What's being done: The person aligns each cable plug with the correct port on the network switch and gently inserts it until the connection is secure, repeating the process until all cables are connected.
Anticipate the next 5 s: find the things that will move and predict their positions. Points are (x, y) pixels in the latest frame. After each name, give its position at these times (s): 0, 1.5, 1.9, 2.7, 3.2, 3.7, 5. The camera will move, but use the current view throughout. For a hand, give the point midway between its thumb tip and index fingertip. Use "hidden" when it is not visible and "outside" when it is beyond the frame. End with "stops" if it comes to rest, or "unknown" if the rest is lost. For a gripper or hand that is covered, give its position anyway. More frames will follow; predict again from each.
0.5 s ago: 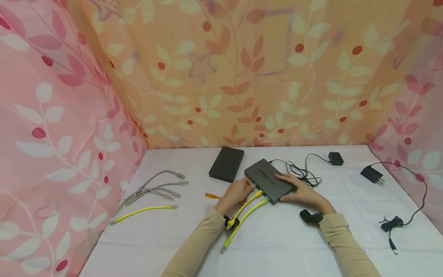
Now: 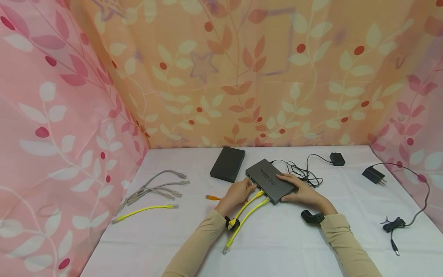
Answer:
orange ethernet cable: (218, 199) (218, 201) (215, 206) (213, 200) (233, 200) (217, 195) (220, 204)

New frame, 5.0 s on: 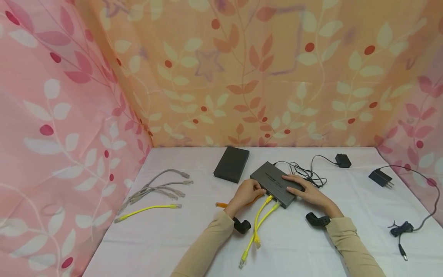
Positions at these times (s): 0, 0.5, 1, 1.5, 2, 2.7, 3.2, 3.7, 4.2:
orange ethernet cable: (225, 205) (226, 209) (247, 209) stops
yellow ethernet cable: (148, 208) (148, 208) (148, 208) (148, 208) (148, 208) (148, 208) (146, 210) (143, 224) (174, 203)
left hand: (263, 194) (263, 196) (250, 198) (233, 197) (216, 199) (187, 205) (176, 208) (175, 206) (179, 203)

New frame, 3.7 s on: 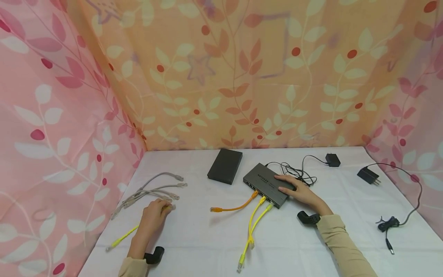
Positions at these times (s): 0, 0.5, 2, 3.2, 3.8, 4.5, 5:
yellow ethernet cable: (136, 227) (168, 205) (161, 226) (186, 216) (193, 219) (244, 194) hidden
left hand: (169, 208) (173, 205) (206, 195) (231, 196) (238, 197) (245, 195) (246, 190)

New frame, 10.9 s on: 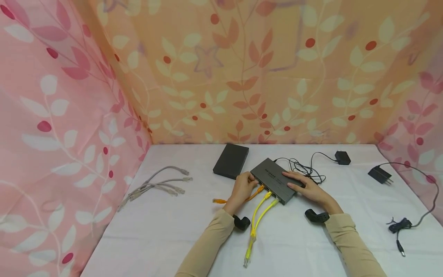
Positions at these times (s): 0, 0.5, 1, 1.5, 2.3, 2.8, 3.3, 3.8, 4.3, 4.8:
gray network switch with logo: (276, 180) (276, 181) (274, 180) (274, 179) (274, 179) (276, 176) (280, 172) (285, 168) (291, 161) (294, 156)
yellow ethernet cable: hidden hidden (235, 201) (252, 183) (255, 184) hidden hidden hidden hidden hidden
left hand: (256, 182) (257, 182) (254, 186) (252, 185) (255, 187) (260, 184) (266, 180) (271, 175) (277, 167) (278, 162)
right hand: (286, 180) (286, 181) (282, 183) (277, 187) (277, 185) (280, 182) (283, 178) (288, 174) (293, 167) (295, 162)

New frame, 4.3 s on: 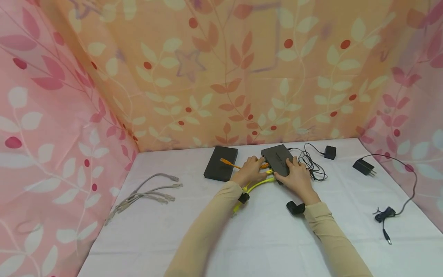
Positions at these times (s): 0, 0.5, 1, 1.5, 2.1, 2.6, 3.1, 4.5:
gray network switch with logo: (279, 160) (281, 155) (282, 153) (282, 153) (283, 155) (283, 155) (283, 155) (287, 155)
black network switch: (221, 163) (221, 163) (221, 163) (226, 160) (225, 161) (222, 160) (214, 161) (212, 175)
left hand: (266, 166) (267, 162) (251, 157) (231, 161) (231, 162) (227, 160) (218, 161) (216, 176)
right hand: (281, 166) (284, 160) (284, 158) (284, 158) (285, 163) (285, 163) (285, 163) (269, 174)

